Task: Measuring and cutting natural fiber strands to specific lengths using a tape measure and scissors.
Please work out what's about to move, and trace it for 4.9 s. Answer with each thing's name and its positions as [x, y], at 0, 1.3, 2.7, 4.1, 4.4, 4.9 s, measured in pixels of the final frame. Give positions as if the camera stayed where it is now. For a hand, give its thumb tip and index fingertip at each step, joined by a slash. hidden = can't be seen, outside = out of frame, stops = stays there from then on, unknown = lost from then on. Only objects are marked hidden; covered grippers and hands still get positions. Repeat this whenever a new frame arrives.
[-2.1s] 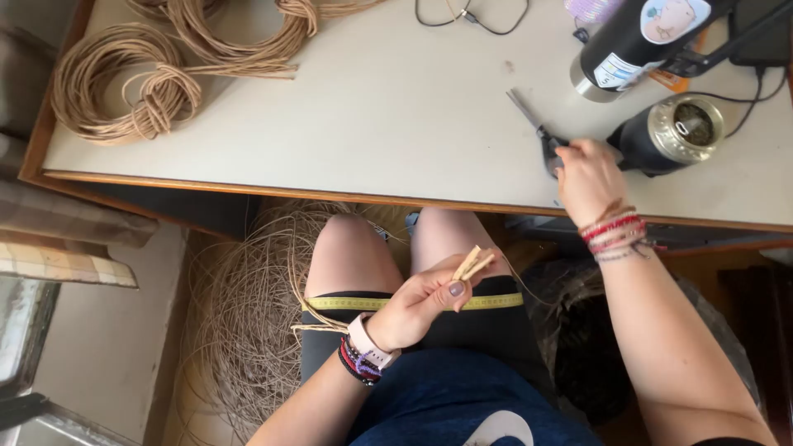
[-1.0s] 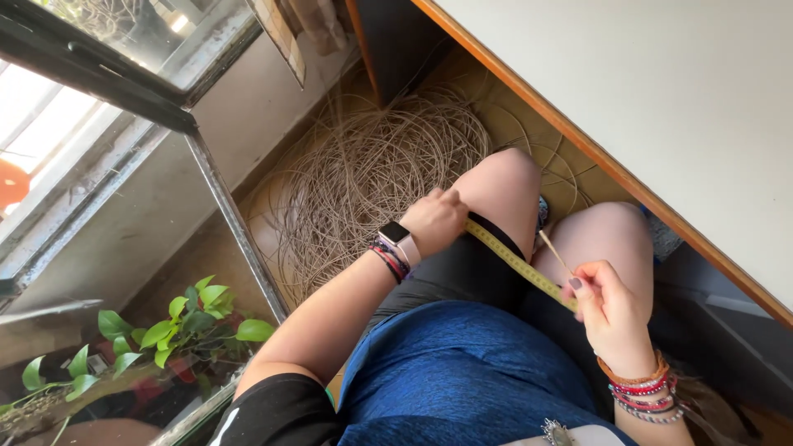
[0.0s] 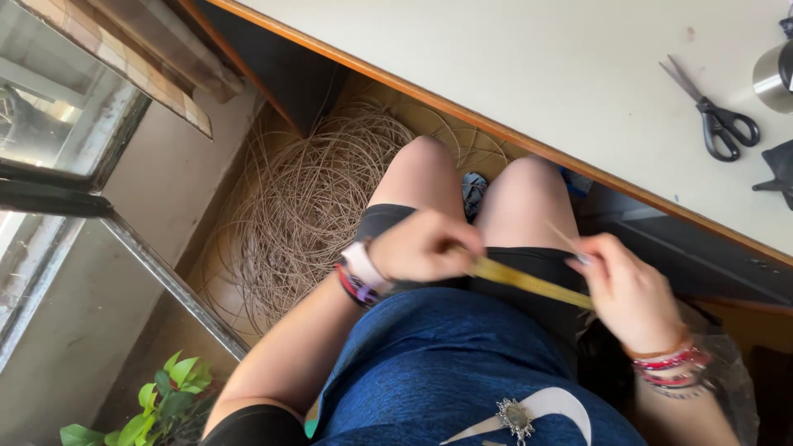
yellow tape measure: [520, 280] [465, 234] [488, 255] [509, 273] [503, 276] [547, 289]
long tan fiber strand: [565, 242] [477, 236] [486, 252] [504, 268] [497, 270] [546, 286]
left hand: [472, 261]/[477, 271] [453, 222]/[453, 219] [456, 242]/[445, 251] [416, 244]/[404, 261] [406, 245]/[411, 253] [530, 280]/[520, 283]
right hand: [587, 260]/[581, 248] [488, 243]/[486, 241] [546, 277]/[535, 276] [597, 300]/[587, 300] [593, 300]/[586, 302] [589, 297]/[579, 292]

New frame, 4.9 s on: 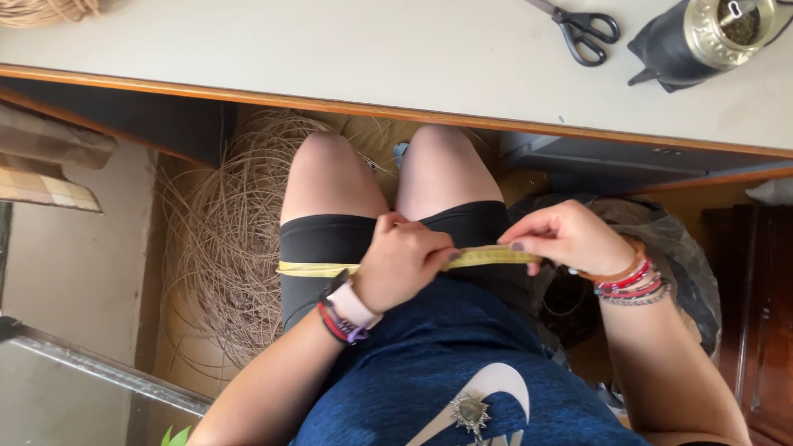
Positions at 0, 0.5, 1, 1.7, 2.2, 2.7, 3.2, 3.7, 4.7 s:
yellow tape measure: [465, 258] [445, 258] [445, 257] [409, 260] stops
long tan fiber strand: [471, 250] [458, 250] [458, 249] [473, 216] [383, 193] [310, 252] [417, 224] [409, 196] [442, 215]
left hand: [452, 251]/[446, 257] [415, 252]/[408, 262] [411, 250]/[405, 261] [466, 224]/[470, 227] [194, 156]/[208, 132] [467, 246]/[465, 244] [395, 246]/[372, 181] [280, 205]/[282, 214] [413, 222]/[408, 227]
right hand: [513, 246]/[504, 245] [531, 248]/[525, 243] [540, 248]/[533, 246] [480, 213]/[469, 214] [506, 217]/[488, 226] [488, 239]/[489, 250] [512, 228]/[500, 230] [546, 211]/[531, 222] [472, 217]/[469, 227]

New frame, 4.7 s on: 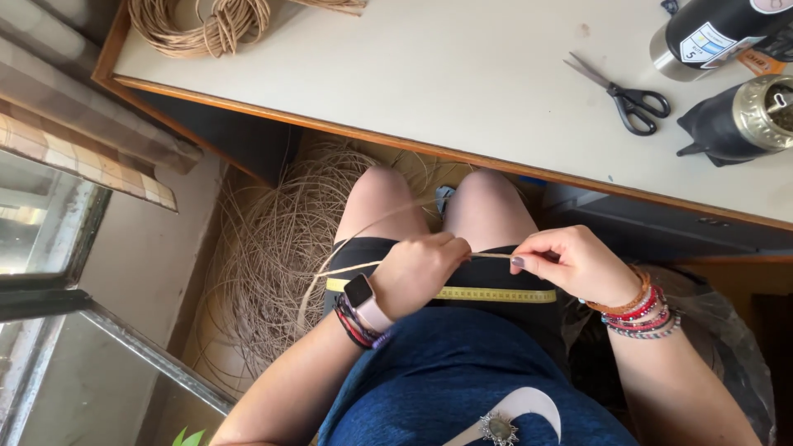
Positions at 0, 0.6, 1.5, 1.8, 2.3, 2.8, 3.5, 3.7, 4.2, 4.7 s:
long tan fiber strand: [489, 255] [471, 231] [487, 242] [469, 244] [471, 242] [454, 238] [426, 244] [422, 252] [418, 238] [517, 224]
left hand: [461, 258]/[456, 262] [415, 234]/[420, 244] [381, 230]/[370, 239] [418, 240]/[422, 247] [387, 245]/[403, 244] [365, 234]/[360, 237] [396, 246]/[396, 246] [382, 251]/[387, 253] [356, 282]/[354, 286] [353, 264]/[346, 276]
right hand: [518, 260]/[513, 269] [537, 246]/[526, 257] [608, 265]/[604, 287] [526, 257]/[512, 255] [544, 257]/[547, 255] [543, 252]/[538, 262] [461, 248]/[453, 250] [462, 258]/[448, 257] [460, 257]/[449, 268] [554, 256]/[538, 257]

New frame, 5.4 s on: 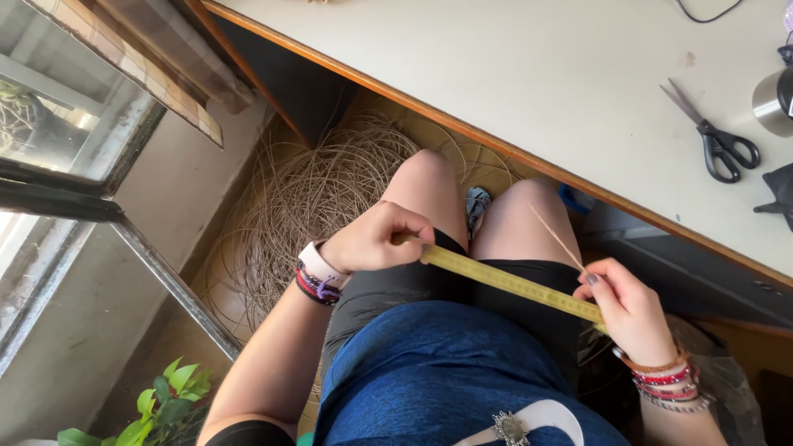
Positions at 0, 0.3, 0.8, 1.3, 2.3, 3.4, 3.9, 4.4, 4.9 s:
yellow tape measure: [511, 282] [507, 289] [478, 251] [481, 251] [419, 241] [539, 304] [536, 296] [560, 307] [543, 293]
long tan fiber strand: [560, 243] [512, 273] [506, 263] [488, 251] [400, 251] [531, 299] [514, 289] [542, 301] [522, 288]
left hand: [421, 248]/[434, 255] [492, 284]/[509, 280] [455, 247]/[458, 229] [461, 238]/[462, 230] [514, 290]/[505, 287] [509, 296]/[502, 300] [423, 257]/[420, 264] [523, 299]/[519, 299] [487, 278]/[481, 282]
right hand: [591, 276]/[580, 277] [533, 285]/[522, 292] [523, 278]/[515, 279] [525, 275]/[516, 274] [522, 295]/[512, 304] [573, 316]/[561, 309] [610, 327]/[603, 325] [574, 312]/[565, 309] [591, 315]/[583, 311]

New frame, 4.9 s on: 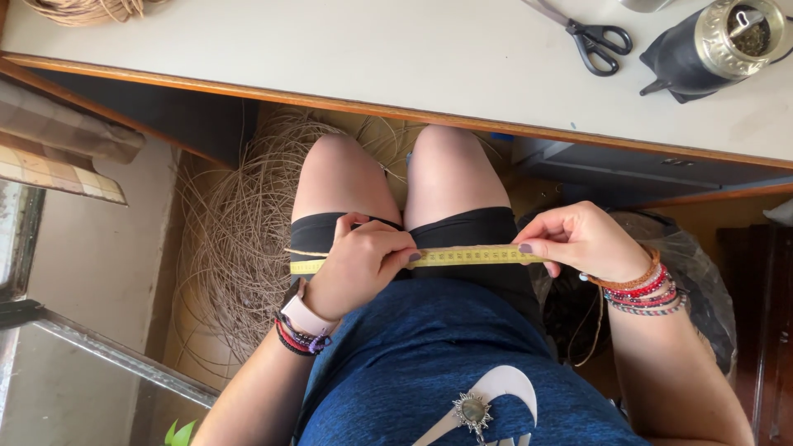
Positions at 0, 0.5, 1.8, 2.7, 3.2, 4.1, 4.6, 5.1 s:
yellow tape measure: [446, 256] [460, 251] [407, 303] stops
long tan fiber strand: [452, 248] [462, 244] [460, 189] [485, 236] [463, 230] [466, 215] [471, 194] [450, 163]
left hand: [414, 251]/[410, 256] [389, 246]/[391, 257] [444, 185]/[455, 194] [457, 247]/[459, 241] [470, 264]/[466, 195] [409, 220]/[411, 229] [443, 200]/[441, 210] [458, 180]/[477, 167]
right hand: [524, 250]/[517, 249] [548, 245]/[539, 248] [470, 205]/[454, 221] [512, 237]/[498, 242] [491, 239]/[484, 243] [527, 217]/[514, 223] [507, 189]/[497, 197] [471, 167]/[473, 174]

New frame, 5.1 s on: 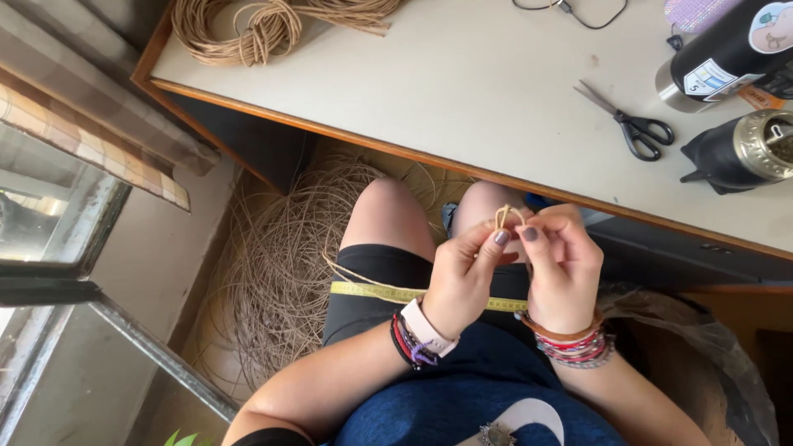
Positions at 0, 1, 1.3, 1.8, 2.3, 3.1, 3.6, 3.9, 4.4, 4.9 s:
yellow tape measure: [403, 295] [403, 295] [403, 295] [403, 295] [403, 295] [403, 295] [440, 301] [432, 289] [490, 305] [482, 296]
long tan fiber strand: [506, 217] [501, 260] [502, 248] [391, 269] [356, 257] [425, 238] [371, 236] [360, 242] [421, 235] [424, 228]
left hand: [512, 232]/[529, 223] [468, 251]/[446, 243] [431, 254]/[418, 265] [487, 278]/[486, 274] [489, 304]/[497, 233] [393, 236]/[393, 234] [357, 283]/[362, 283] [438, 284]/[432, 279] [485, 304]/[493, 309] [470, 293]/[471, 293]
right hand: [525, 222]/[524, 229] [548, 277]/[545, 287] [591, 278]/[585, 287] [517, 282]/[524, 291] [503, 282]/[506, 280] [468, 243]/[463, 241] [454, 232]/[452, 236] [457, 259]/[449, 262] [531, 269]/[510, 256] [530, 263]/[511, 248]

